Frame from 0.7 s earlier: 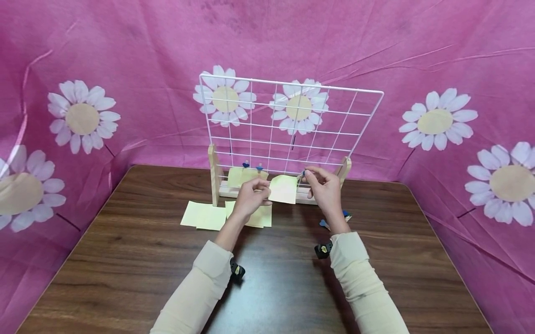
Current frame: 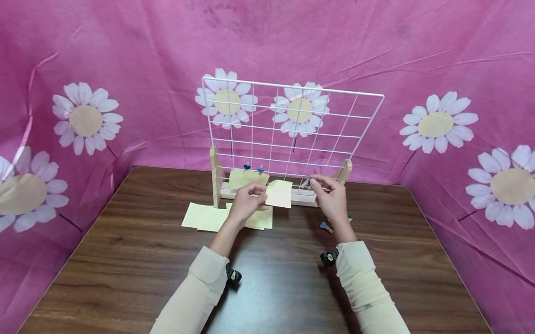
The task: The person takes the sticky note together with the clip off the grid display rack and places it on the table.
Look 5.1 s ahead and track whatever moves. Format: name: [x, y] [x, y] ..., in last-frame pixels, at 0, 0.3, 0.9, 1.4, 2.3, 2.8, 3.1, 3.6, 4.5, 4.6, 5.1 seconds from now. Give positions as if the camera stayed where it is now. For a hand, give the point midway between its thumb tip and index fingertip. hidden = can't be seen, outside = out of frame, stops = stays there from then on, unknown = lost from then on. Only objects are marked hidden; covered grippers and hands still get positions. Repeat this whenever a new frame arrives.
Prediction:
yellow sticky note: [278, 193] [277, 194] [274, 199] [273, 202] [272, 206] [272, 208] [272, 209] [271, 211] [271, 215] stops
wooden clip with blue heart: [307, 182] [309, 184] [313, 191] [318, 196] [326, 205] [332, 213] [333, 216] stops
left hand: [272, 195] [270, 196] [268, 199] [267, 203] [266, 208] [265, 209] [264, 211] [263, 212] stops
right hand: [317, 178] [319, 180] [323, 187] [328, 193] [337, 203] [341, 210] [344, 213] [344, 216] stops

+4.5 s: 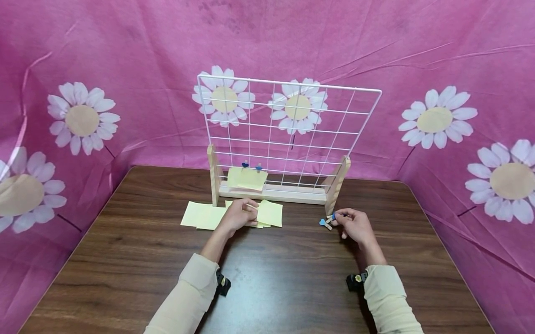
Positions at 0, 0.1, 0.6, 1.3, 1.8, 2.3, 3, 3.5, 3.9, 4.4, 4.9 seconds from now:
left hand: [262, 213] [262, 214] [261, 213] [257, 208] [250, 203] [247, 197] [243, 191] [244, 189] [244, 187] stops
right hand: [343, 216] [343, 216] [343, 215] [339, 212] [333, 210] [324, 206] [303, 191] [287, 180] [276, 175] [267, 168] [262, 165]

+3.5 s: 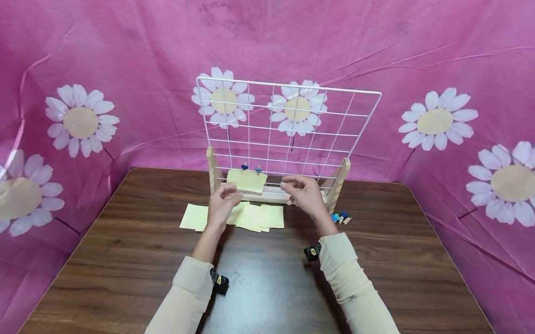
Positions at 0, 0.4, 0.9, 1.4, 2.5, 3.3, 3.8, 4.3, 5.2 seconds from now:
wooden clip with light blue heart: [257, 172] [257, 172] [257, 172] [259, 170] [258, 171] [258, 171] [258, 172] [258, 171] [267, 176]
right hand: [287, 182] [276, 177] [266, 170] [262, 167] [261, 167] [261, 169] [260, 169] [260, 166] [270, 171]

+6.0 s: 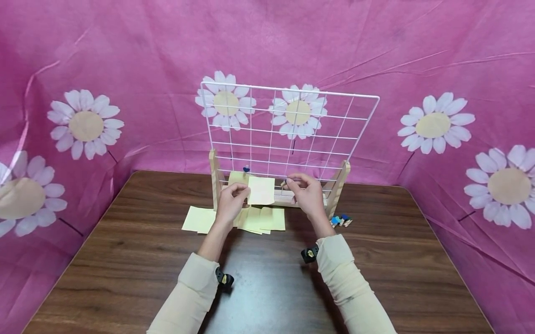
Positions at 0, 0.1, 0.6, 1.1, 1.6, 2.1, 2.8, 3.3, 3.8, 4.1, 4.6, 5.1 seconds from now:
yellow sticky note: [261, 190] [262, 191] [265, 196] [266, 199] [270, 202] [271, 206] [271, 210] [272, 211] [273, 215] stops
wooden clip with light blue heart: [284, 183] [285, 184] [290, 189] [295, 195] [301, 200] [311, 207] [323, 215] [327, 218] stops
left hand: [254, 189] [255, 190] [259, 195] [260, 198] [264, 203] [265, 207] [265, 210] stops
right hand: [292, 180] [294, 181] [298, 184] [304, 191] [310, 197] [321, 206] [333, 214] [338, 216] [340, 219] [340, 219] [340, 218] [335, 216]

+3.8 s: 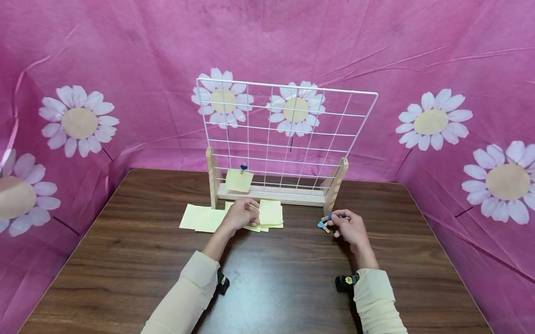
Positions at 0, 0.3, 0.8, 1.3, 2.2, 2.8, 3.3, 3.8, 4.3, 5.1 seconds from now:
left hand: [263, 213] [264, 214] [264, 213] [263, 212] [248, 200] [244, 197] [232, 190] stops
right hand: [339, 217] [339, 217] [339, 216] [333, 214] [307, 205] [291, 196] [275, 188] [261, 172] [249, 166] [245, 163]

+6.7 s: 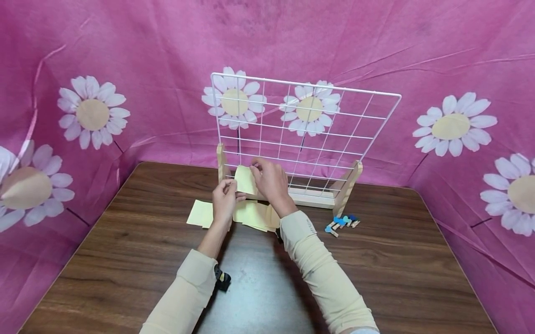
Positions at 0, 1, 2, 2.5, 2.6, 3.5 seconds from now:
yellow sticky note: [245, 180] [249, 182] [260, 186] [264, 187] [264, 187] [262, 196]
wooden clip with navy heart: [253, 167] [258, 171] [294, 187] [306, 193] [309, 195] [325, 203]
left hand: [242, 182] [242, 185] [251, 192] [255, 194] [255, 194] [253, 200]
right hand: [255, 166] [259, 166] [302, 183] [313, 191] [316, 192] [335, 200]

